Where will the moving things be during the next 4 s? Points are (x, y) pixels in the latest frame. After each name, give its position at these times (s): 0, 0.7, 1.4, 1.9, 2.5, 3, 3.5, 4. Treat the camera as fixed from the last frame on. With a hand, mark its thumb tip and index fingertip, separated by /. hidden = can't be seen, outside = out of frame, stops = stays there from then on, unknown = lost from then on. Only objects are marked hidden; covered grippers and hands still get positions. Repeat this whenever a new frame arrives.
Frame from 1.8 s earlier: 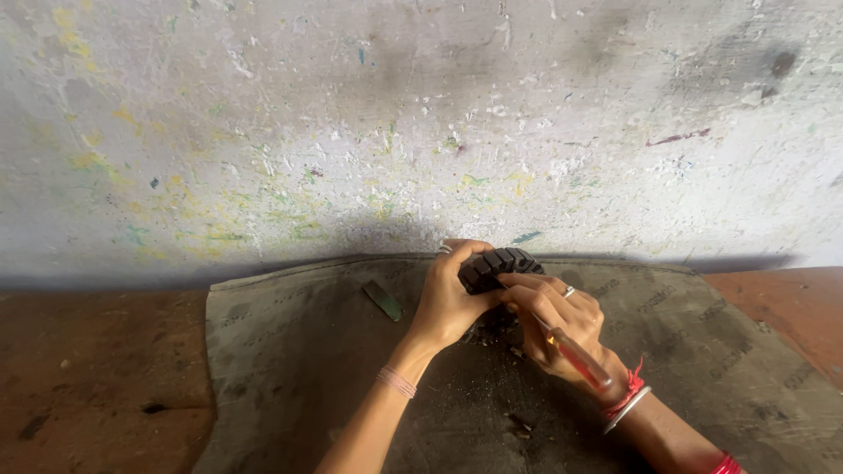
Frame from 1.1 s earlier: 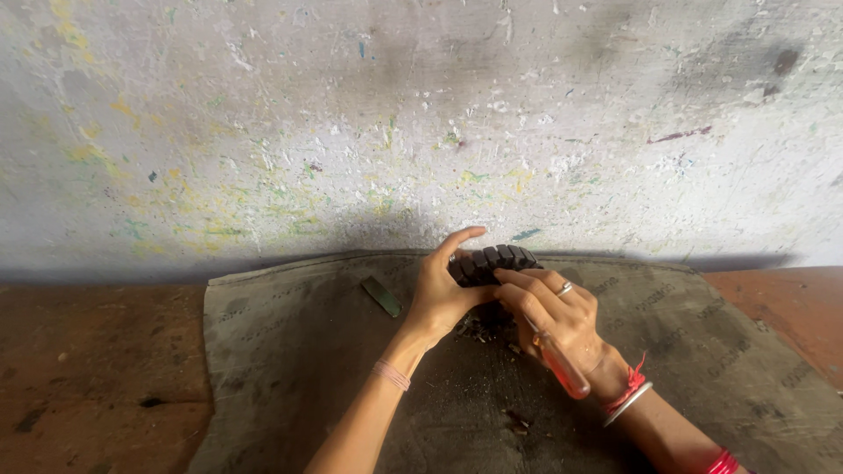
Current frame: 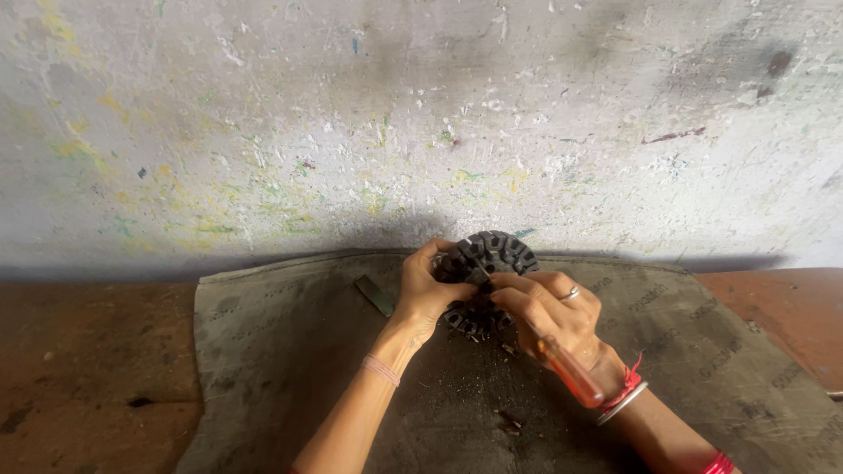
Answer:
screwdriver with red-orange handle: (536, 334) (549, 324) (561, 320) (557, 322) (554, 312) (554, 295) (600, 241) (580, 234)
left hand: (476, 289)/(466, 255) (480, 290)/(474, 233) (488, 283)/(478, 258) (486, 284)/(481, 253) (488, 284)/(483, 253) (490, 282)/(484, 257) (465, 259)/(458, 249) (457, 256)/(450, 246)
right hand: (513, 290)/(503, 291) (514, 281)/(510, 282) (535, 279)/(529, 285) (535, 273)/(523, 275) (527, 266)/(518, 273) (526, 261)/(523, 264) (582, 233)/(567, 240) (573, 240)/(554, 248)

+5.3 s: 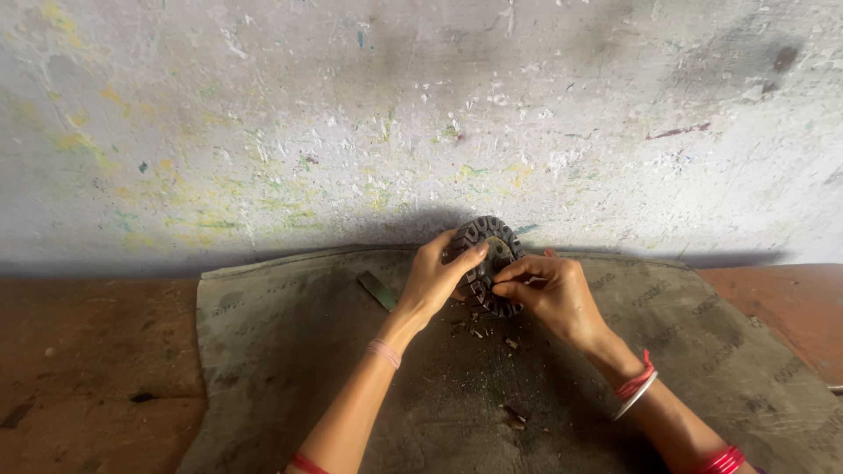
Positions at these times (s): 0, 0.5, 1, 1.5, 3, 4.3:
left hand: (484, 250)/(477, 241) (480, 267)/(478, 245) (481, 262)/(477, 241) (483, 258)/(477, 244) (470, 286)/(490, 261) (477, 298)/(491, 253)
right hand: (502, 289)/(498, 280) (505, 279)/(501, 276) (510, 276)/(506, 272) (506, 299)/(493, 298) (519, 271)/(527, 277) (516, 294)/(501, 280)

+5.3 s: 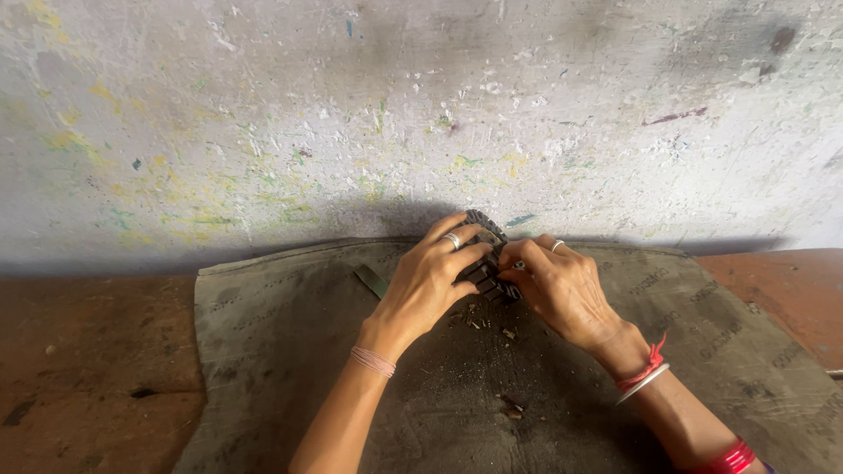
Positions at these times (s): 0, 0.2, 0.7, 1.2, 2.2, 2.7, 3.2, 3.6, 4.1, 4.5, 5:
round slotted metal fan stator: (483, 257) (483, 259) (492, 273) (492, 277) (489, 277) (487, 276) (485, 277) (486, 279) (476, 277) stops
left hand: (472, 291)/(484, 248) (472, 289)/(483, 253) (503, 300)/(492, 271) (505, 293)/(505, 262) (501, 295)/(503, 265) (487, 299)/(489, 255) (490, 298)/(492, 264) (488, 300)/(492, 264) (464, 304)/(475, 265) (468, 268)/(467, 267) (478, 286)/(479, 262)
right hand: (510, 274)/(514, 259) (515, 273)/(502, 263) (539, 264)/(519, 250) (527, 256)/(522, 213) (525, 285)/(523, 287) (520, 319)/(514, 316) (528, 315)/(531, 320) (527, 321)/(537, 327) (555, 307)/(556, 312) (541, 316)/(551, 322) (524, 285)/(526, 257)

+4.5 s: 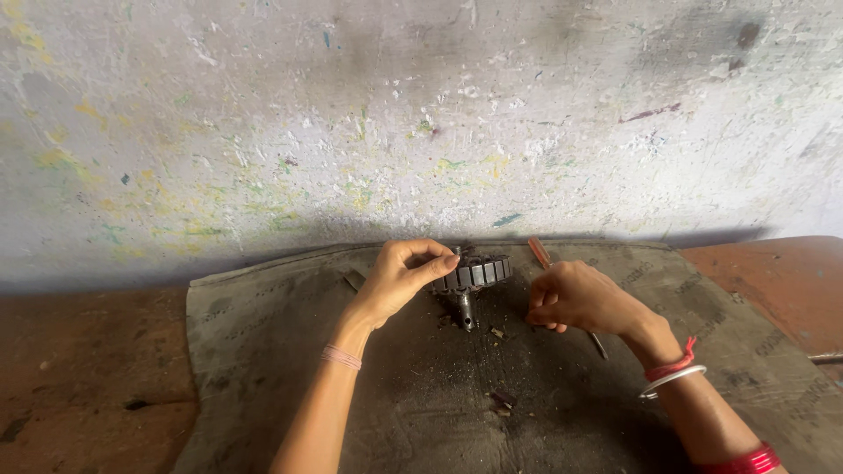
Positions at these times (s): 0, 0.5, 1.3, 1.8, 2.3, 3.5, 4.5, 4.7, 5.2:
round slotted metal fan stator: (464, 274) (463, 269) (469, 279) (481, 286) (486, 285) (475, 276) (504, 284) (506, 282) (492, 278)
left hand: (455, 266)/(455, 265) (466, 284)/(467, 260) (470, 312)/(471, 272) (484, 328)/(482, 284) (487, 332)/(483, 286) (473, 295)/(476, 256) (538, 327)/(469, 217) (534, 317)/(463, 233) (470, 281)/(449, 217)
right hand: (529, 311)/(540, 316) (511, 281)/(513, 253) (513, 265)/(504, 258) (504, 289)/(495, 276) (509, 275)/(504, 270) (517, 258)/(501, 257) (528, 292)/(513, 269) (524, 281)/(515, 256) (519, 268)/(510, 241)

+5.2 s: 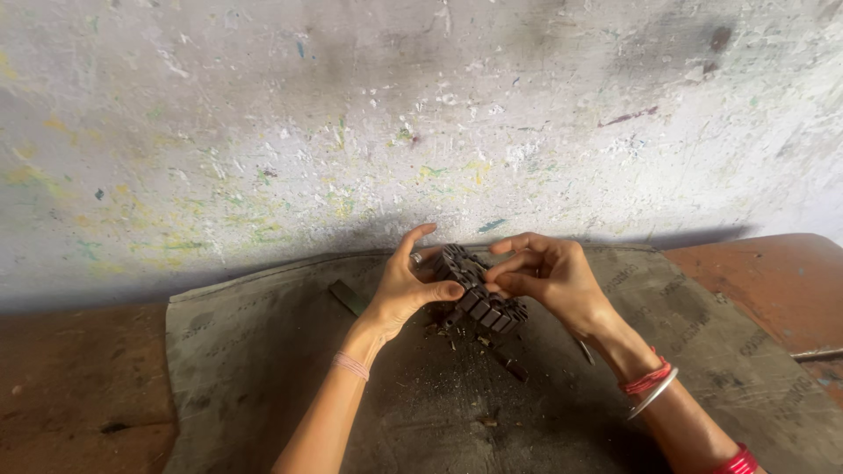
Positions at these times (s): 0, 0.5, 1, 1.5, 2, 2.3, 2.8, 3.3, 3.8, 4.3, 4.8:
round slotted metal fan stator: (479, 290) (475, 291) (470, 278) (465, 277) (464, 277) (465, 277) (463, 279) (469, 281) (484, 298) (475, 302) (478, 301)
left hand: (457, 295)/(435, 227) (469, 327)/(462, 325) (461, 301)/(463, 299) (450, 301)/(455, 306) (439, 295)/(445, 295) (438, 296)/(444, 295) (455, 313)/(457, 317) (440, 264)/(429, 265) (464, 309)/(463, 273) (443, 281)/(446, 275) (463, 302)/(456, 277)
right hand: (506, 279)/(497, 251) (493, 351)/(468, 263) (485, 313)/(477, 253) (481, 309)/(478, 254) (482, 307)/(480, 254) (481, 308)/(480, 253) (482, 311)/(479, 258) (485, 343)/(471, 253) (522, 254)/(524, 235) (539, 272)/(555, 271) (540, 283)/(551, 288)

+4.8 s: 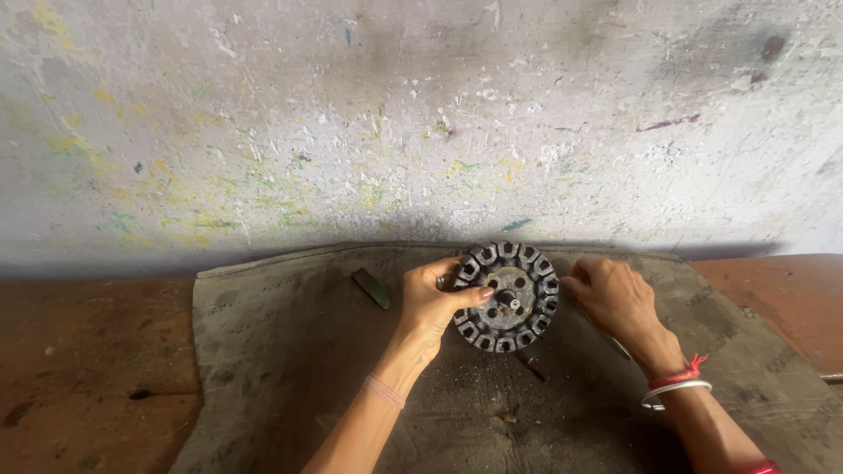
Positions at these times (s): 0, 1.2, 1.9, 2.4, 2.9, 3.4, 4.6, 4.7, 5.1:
round slotted metal fan stator: (504, 296) (501, 293) (493, 291) (491, 287) (497, 285) (514, 282) (504, 290) stops
screwdriver with red-orange handle: (590, 304) (568, 292) (679, 216) (610, 268) (617, 264) (655, 268) (639, 268) (638, 267) (644, 255)
left hand: (490, 296)/(482, 270) (503, 296)/(498, 266) (495, 285)/(486, 257) (494, 281)/(482, 256) (504, 265)/(494, 250) (522, 278)/(512, 252) (513, 280)/(506, 258) stops
right hand: (565, 282)/(575, 288) (559, 297)/(584, 295) (645, 206)/(640, 204) (589, 263)/(579, 248) (575, 253)/(571, 246) (581, 250)/(578, 248) (559, 257)/(555, 251) (561, 254)/(555, 248) (565, 248)/(562, 240)

